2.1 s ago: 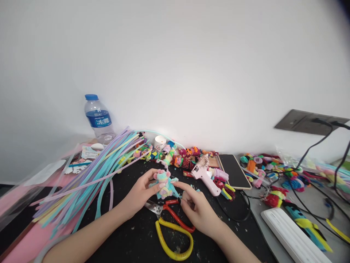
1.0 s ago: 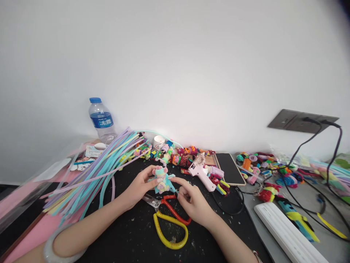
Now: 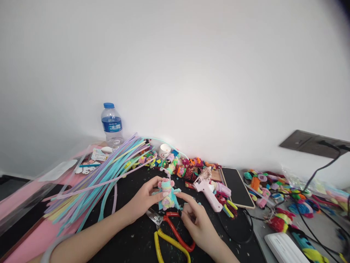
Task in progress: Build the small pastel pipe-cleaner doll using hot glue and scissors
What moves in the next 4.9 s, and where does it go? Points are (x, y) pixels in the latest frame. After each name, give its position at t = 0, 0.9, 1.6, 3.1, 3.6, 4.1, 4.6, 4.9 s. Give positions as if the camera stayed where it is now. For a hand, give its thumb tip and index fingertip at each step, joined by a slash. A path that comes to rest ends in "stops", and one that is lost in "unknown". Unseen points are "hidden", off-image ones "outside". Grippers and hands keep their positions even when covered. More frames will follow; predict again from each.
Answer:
left hand: (168, 193)/(170, 184) (169, 191)/(169, 185) (171, 203)/(170, 185) (170, 201)/(170, 186) (171, 200)/(171, 186) (170, 196)/(171, 183) stops
right hand: (183, 212)/(176, 195) (182, 212)/(176, 194) (183, 210)/(178, 192) (183, 211)/(178, 192) (182, 211)/(177, 193) (184, 208)/(180, 192) (183, 207)/(179, 202) (183, 208)/(178, 203)

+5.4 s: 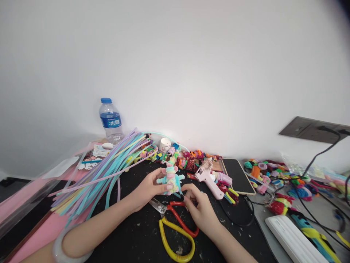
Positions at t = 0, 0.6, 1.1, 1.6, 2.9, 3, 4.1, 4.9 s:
small pastel pipe-cleaner doll: (171, 180) (163, 168) (152, 159) (143, 156) (163, 177) (165, 178) (163, 180) (165, 177)
scissors with red and yellow handles: (173, 221) (173, 221) (170, 221) (185, 204) (192, 199) (193, 199) (195, 195) (190, 195)
left hand: (174, 185)/(175, 171) (165, 171)/(163, 160) (155, 162)/(150, 156) (147, 156)/(143, 155) (169, 180)/(164, 168) (170, 182)/(168, 169) (162, 169)/(165, 169) (162, 177)/(166, 172)
right hand: (185, 198)/(180, 193) (194, 190)/(195, 180) (177, 229)/(169, 208) (194, 225)/(188, 202) (188, 198)/(195, 199) (188, 198)/(195, 199) (191, 192)/(198, 194) (193, 195)/(193, 185)

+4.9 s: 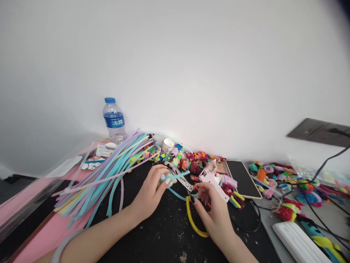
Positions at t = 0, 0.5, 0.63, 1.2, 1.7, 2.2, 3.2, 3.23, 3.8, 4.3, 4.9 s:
small pastel pipe-cleaner doll: (168, 179) (177, 193) (178, 193) (179, 195) (178, 199) (178, 204) stops
left hand: (166, 179)/(170, 174) (172, 196)/(181, 192) (172, 196)/(181, 192) (172, 197)/(183, 194) (175, 198)/(184, 195) (176, 196)/(181, 195) (176, 194)/(181, 193) (176, 194)/(181, 193) (177, 195)/(180, 196) (177, 198)/(181, 194) (177, 201)/(180, 196)
right hand: (197, 198)/(197, 188) (194, 205)/(191, 206) (195, 206)/(191, 207) (197, 205)/(190, 205) (195, 203)/(188, 204) (195, 202)/(188, 204) (192, 201)/(187, 202) (192, 202)/(187, 201) (191, 204)/(185, 204) stops

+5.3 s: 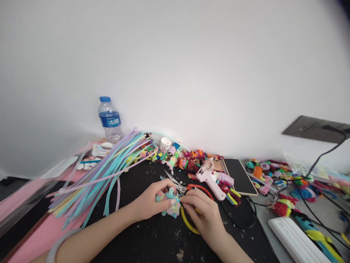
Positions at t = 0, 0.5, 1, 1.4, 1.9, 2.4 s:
left hand: (173, 201)/(177, 193) (171, 197)/(176, 193) (171, 198)/(176, 193) (172, 196)/(175, 193) (172, 187)/(172, 187) (172, 188)/(172, 187)
right hand: (186, 203)/(180, 204) (187, 201)/(180, 202) (186, 202)/(180, 202) (189, 200)/(182, 198) (233, 172)/(246, 165) (232, 173)/(245, 170)

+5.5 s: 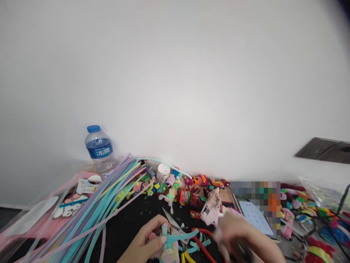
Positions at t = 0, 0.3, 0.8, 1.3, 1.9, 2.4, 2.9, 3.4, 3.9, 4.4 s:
small pastel pipe-cleaner doll: (168, 247) (166, 246) (162, 238) (159, 227) (152, 215) (151, 212) (156, 215) (161, 226) stops
scissors with red and yellow handles: (191, 248) (191, 248) (191, 248) (193, 249) (194, 243) (198, 229) (198, 243) (193, 249) stops
left hand: (168, 235)/(168, 237) (167, 230)/(165, 233) (159, 224)/(161, 225) (155, 216)/(157, 214) (147, 208)/(149, 203) (145, 207)/(146, 199) (150, 213)/(152, 203) (157, 221)/(160, 214) (158, 224)/(161, 218) (158, 224)/(162, 216)
right hand: (226, 232)/(216, 224) (216, 229)/(206, 218) (201, 233)/(208, 244) (201, 245)/(202, 241) outside/(196, 237) (199, 250)/(199, 229) (194, 255)/(198, 255) outside/(192, 261) outside outside

